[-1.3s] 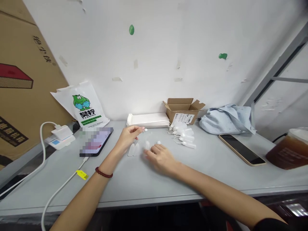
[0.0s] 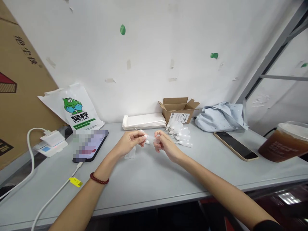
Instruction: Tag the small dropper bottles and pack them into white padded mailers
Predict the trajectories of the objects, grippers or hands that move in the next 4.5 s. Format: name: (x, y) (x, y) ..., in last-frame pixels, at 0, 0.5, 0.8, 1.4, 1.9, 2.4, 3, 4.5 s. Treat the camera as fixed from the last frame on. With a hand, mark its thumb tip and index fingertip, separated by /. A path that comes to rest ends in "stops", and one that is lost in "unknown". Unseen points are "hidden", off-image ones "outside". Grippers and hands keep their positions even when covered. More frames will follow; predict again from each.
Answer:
small translucent dropper bottle: (151, 139) (152, 140) (153, 139) (155, 138) (153, 138) (154, 138) (153, 140) (183, 115)
white needle-tip bottle cap: (146, 137) (147, 139) (147, 138) (149, 139) (148, 138) (149, 138) (148, 141) (178, 115)
left hand: (147, 137)/(149, 138) (151, 141)/(151, 141) (149, 135)/(150, 142) (152, 141)/(152, 142) (149, 135)/(149, 144) (152, 137)/(152, 144) (154, 142)/(150, 146) (153, 146)/(158, 141)
right hand: (157, 138)/(157, 137) (157, 133)/(156, 137) (158, 132)/(156, 136) (158, 132)/(157, 135) (154, 135)/(154, 136) (157, 133)/(157, 138) (156, 133)/(160, 142) (186, 115)/(184, 113)

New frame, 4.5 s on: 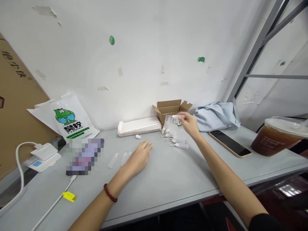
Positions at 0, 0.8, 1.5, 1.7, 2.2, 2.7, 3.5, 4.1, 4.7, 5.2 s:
small translucent dropper bottle: (177, 117) (173, 125) hidden hidden hidden hidden hidden hidden hidden hidden
small translucent dropper bottle: (129, 156) (129, 156) (129, 156) (128, 156) (145, 147) (149, 147) (147, 148) (146, 145) (148, 144) (149, 143)
white needle-tip bottle cap: hidden hidden (120, 134) (121, 134) (137, 142) (141, 142) (138, 141) (141, 143) (143, 142) (143, 144)
left hand: (149, 151)/(154, 145) (150, 153)/(153, 156) (125, 134)/(120, 132) (127, 134)/(120, 133) (141, 141)/(138, 146) (144, 141)/(142, 145) (142, 139)/(139, 145) (145, 143)/(143, 143) (144, 140)/(145, 146) (144, 140)/(143, 151)
right hand: (179, 117)/(177, 115) (172, 123)/(169, 122) (136, 152)/(141, 159) (128, 157)/(136, 160) (145, 149)/(150, 151) (147, 147)/(150, 146) (145, 148)/(148, 145) (144, 146)/(150, 145) stops

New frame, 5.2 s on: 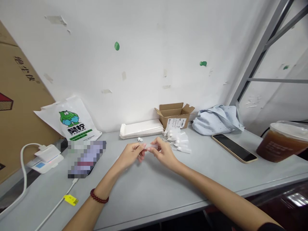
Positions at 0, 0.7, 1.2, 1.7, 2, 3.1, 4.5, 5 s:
small translucent dropper bottle: (152, 147) (151, 146) (151, 152) (150, 147) (153, 146) (173, 128) hidden hidden
small translucent dropper bottle: (125, 164) (125, 164) (125, 164) (125, 164) (125, 164) (125, 164) (146, 155) (150, 148)
white needle-tip bottle cap: (145, 147) (145, 146) (145, 154) (146, 148) (148, 148) hidden hidden hidden
white needle-tip bottle cap: (139, 139) (139, 139) (139, 139) (139, 139) (139, 139) (141, 139) (134, 141) (142, 145)
left hand: (147, 143)/(145, 154) (147, 142)/(146, 153) (154, 150)/(149, 161) (149, 143)/(147, 155) (150, 145)/(147, 156) (141, 141)/(143, 140) (137, 142)/(133, 146) (145, 145)/(145, 146)
right hand: (147, 148)/(152, 147) (150, 148)/(150, 146) (153, 138)/(156, 150) (152, 142)/(151, 147) (152, 141)/(157, 149) (176, 128)/(172, 125) (147, 165)/(145, 163) (154, 156)/(151, 156)

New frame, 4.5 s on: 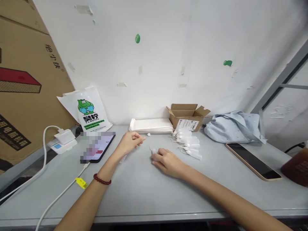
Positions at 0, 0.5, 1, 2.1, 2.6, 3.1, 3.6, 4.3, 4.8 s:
small translucent dropper bottle: (154, 153) (159, 147) (158, 153) (161, 149) (161, 148) (160, 149) (161, 150) (162, 148) (163, 148)
white needle-tip bottle cap: (144, 137) (152, 142) (153, 146) (156, 149) (155, 147) (156, 148) (156, 152) (157, 149) (159, 148)
left hand: (147, 138)/(142, 141) (155, 142)/(154, 144) (157, 150)/(155, 148) (160, 153)/(157, 153) (161, 149)/(158, 152) (160, 146)/(155, 157) (160, 149)/(153, 161) (160, 144)/(155, 157) (162, 151)/(158, 157)
right hand: (154, 163)/(151, 160) (163, 155)/(159, 155) (160, 160)/(162, 157) (165, 144)/(164, 146) (164, 145)/(165, 147) (166, 143)/(164, 147) (166, 143)/(164, 148) (168, 143)/(164, 145) (168, 140)/(166, 147)

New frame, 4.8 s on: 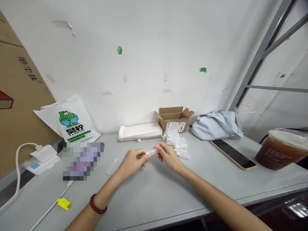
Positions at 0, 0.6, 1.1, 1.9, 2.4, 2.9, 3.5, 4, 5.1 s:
small translucent dropper bottle: (153, 152) (152, 152) (153, 150) (153, 150) (153, 151) (152, 153) (153, 154) (168, 126) (168, 137)
white needle-tip bottle cap: (147, 153) (146, 154) (148, 152) (148, 151) (148, 152) (147, 155) (149, 156) (163, 128) (163, 136)
white needle-tip bottle cap: (139, 141) (139, 141) (139, 141) (139, 141) (139, 141) (139, 141) (139, 141) (139, 140) (116, 144)
left hand: (151, 155)/(147, 163) (149, 149)/(148, 163) (151, 150)/(151, 160) (149, 147)/(149, 159) (151, 153)/(148, 160) (149, 149)/(149, 162) (150, 151)/(147, 164) (138, 141)/(140, 140) (118, 144)/(112, 148)
right hand: (155, 144)/(155, 151) (156, 145)/(154, 150) (157, 143)/(156, 149) (155, 148)/(153, 148) (156, 146)/(159, 154) (154, 147)/(158, 156) (154, 147)/(159, 156) (167, 127)/(166, 126) (165, 136)/(162, 132)

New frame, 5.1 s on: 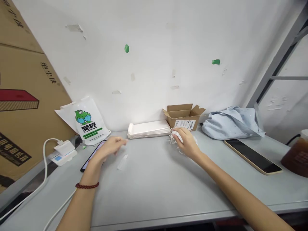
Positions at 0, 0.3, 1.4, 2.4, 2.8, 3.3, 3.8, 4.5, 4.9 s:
small translucent dropper bottle: (123, 163) (123, 164) (150, 150) (161, 149) (159, 147) (160, 151) (162, 153) (163, 151) (163, 151)
white needle-tip bottle cap: (125, 141) (128, 143) (143, 149) (153, 149) (150, 149) (152, 150) (156, 152) stops
left hand: (128, 142)/(122, 145) (129, 163)/(120, 159) (151, 146)/(149, 144) (160, 147)/(160, 150) (153, 148)/(155, 147) (159, 146)/(156, 150) (161, 148)/(154, 150) (160, 150)/(158, 153) (159, 147)/(156, 158)
right hand: (174, 135)/(171, 131) (169, 141)/(165, 138) (156, 157)/(153, 156) (157, 153)/(160, 146) (160, 150)/(161, 145) (159, 154)/(156, 150) (159, 156)/(158, 151) (160, 153)/(161, 147) (159, 153)/(161, 148)

